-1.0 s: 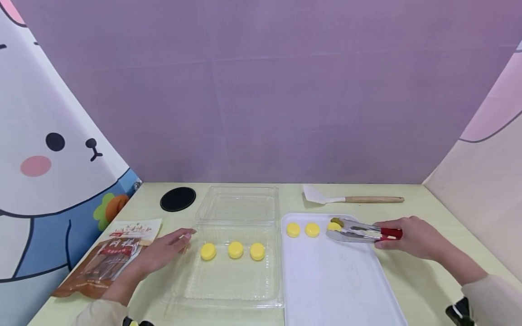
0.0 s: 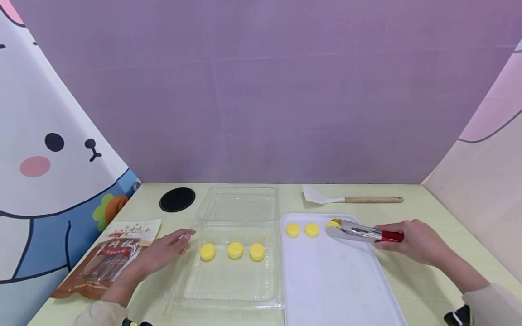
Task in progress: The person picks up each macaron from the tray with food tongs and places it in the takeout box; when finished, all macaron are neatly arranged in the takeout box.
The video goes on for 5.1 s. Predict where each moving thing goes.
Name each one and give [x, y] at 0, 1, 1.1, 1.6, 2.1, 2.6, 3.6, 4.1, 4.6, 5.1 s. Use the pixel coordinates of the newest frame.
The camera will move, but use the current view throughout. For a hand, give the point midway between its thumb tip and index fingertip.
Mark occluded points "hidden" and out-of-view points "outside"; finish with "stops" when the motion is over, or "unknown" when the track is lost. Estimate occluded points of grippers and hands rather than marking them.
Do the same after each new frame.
red-handled metal tongs: [378, 235] [369, 218] [371, 220] [376, 230] [379, 234] [380, 237] [344, 208] [290, 214] [246, 234] [237, 245]
yellow macaron: [333, 226] [325, 216] [328, 218] [335, 225] [334, 229] [335, 228] [295, 208] [246, 225] [208, 251] [201, 264]
right hand: [374, 239] [364, 224] [366, 225] [370, 235] [374, 239] [376, 241] [338, 214] [288, 223] [248, 242] [236, 253]

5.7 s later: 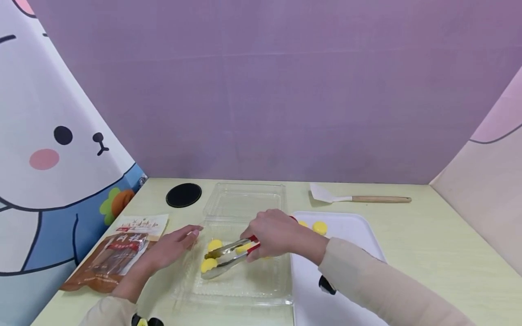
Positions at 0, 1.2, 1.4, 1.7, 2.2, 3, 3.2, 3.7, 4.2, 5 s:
red-handled metal tongs: [245, 247] [327, 219] [341, 220] [355, 222] [364, 226] [363, 233] [363, 233] [363, 233] [364, 234] [370, 232]
yellow macaron: [320, 228] [320, 228] [320, 228] [320, 228] [320, 228] [320, 228] [320, 228] [321, 226] [323, 225] [328, 220]
right hand: [245, 255] [321, 222] [335, 223] [351, 225] [359, 230] [358, 237] [358, 237] [358, 238] [359, 238] [364, 236]

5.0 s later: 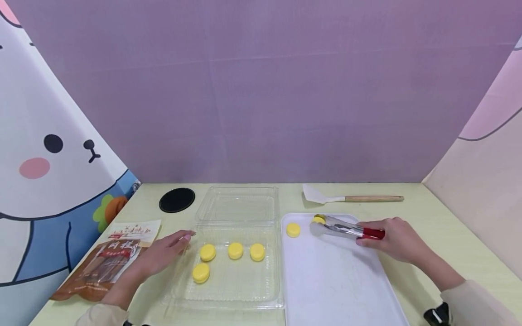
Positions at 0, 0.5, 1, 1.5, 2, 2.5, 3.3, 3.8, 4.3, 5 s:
red-handled metal tongs: [361, 232] [364, 210] [325, 203] [284, 224] [265, 244] [260, 251] [261, 255] [271, 247] [294, 229] [333, 220]
yellow macaron: [319, 221] [316, 200] [276, 206] [241, 237] [228, 261] [225, 269] [226, 272] stops
right hand: [356, 236] [355, 214] [320, 209] [282, 233] [265, 251] [259, 257] [260, 261] [267, 251] [289, 234] [327, 223]

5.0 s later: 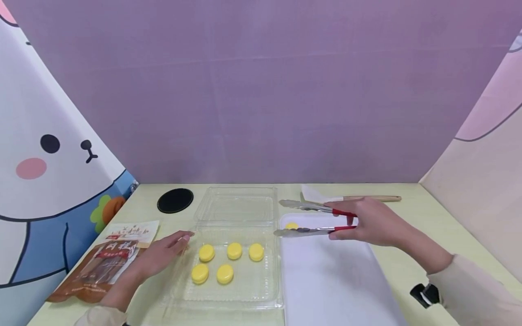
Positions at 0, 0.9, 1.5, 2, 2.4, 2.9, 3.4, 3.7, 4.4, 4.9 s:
red-handled metal tongs: [332, 220] [336, 225] [331, 228] [332, 229] [333, 231] [337, 232] [346, 222] [349, 217] [324, 216] [304, 234]
yellow macaron: [292, 227] [292, 227] [292, 227] [292, 228] [292, 228] [295, 227] [303, 215] [302, 210] [275, 221] [258, 247]
right hand: [325, 223] [330, 228] [325, 232] [327, 234] [327, 235] [332, 235] [342, 227] [343, 221] [318, 223] [298, 241]

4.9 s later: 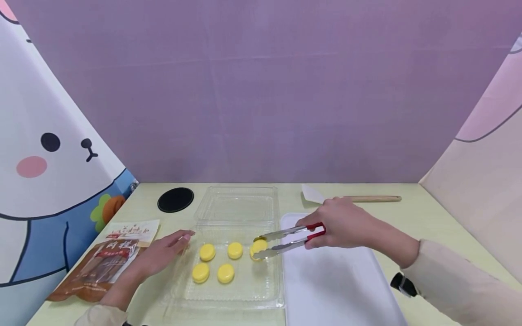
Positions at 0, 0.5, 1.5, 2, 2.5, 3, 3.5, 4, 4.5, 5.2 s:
red-handled metal tongs: [305, 234] [292, 246] [286, 247] [297, 238] [313, 227] [344, 219] [378, 221] [406, 237] [416, 253] [413, 261]
yellow macaron: [259, 246] [254, 263] [250, 270] stops
right hand: [300, 241] [291, 256] [285, 258] [292, 244] [307, 229] [337, 221] [371, 219] [399, 230] [409, 249] [408, 263]

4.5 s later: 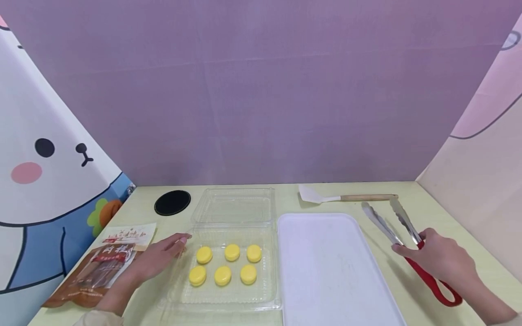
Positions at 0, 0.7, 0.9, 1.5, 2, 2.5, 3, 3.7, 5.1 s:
red-handled metal tongs: [414, 251] [412, 259] stops
right hand: [408, 247] [406, 261] [406, 262] [406, 263] [404, 260] [394, 229] [347, 211] [292, 205] [272, 195]

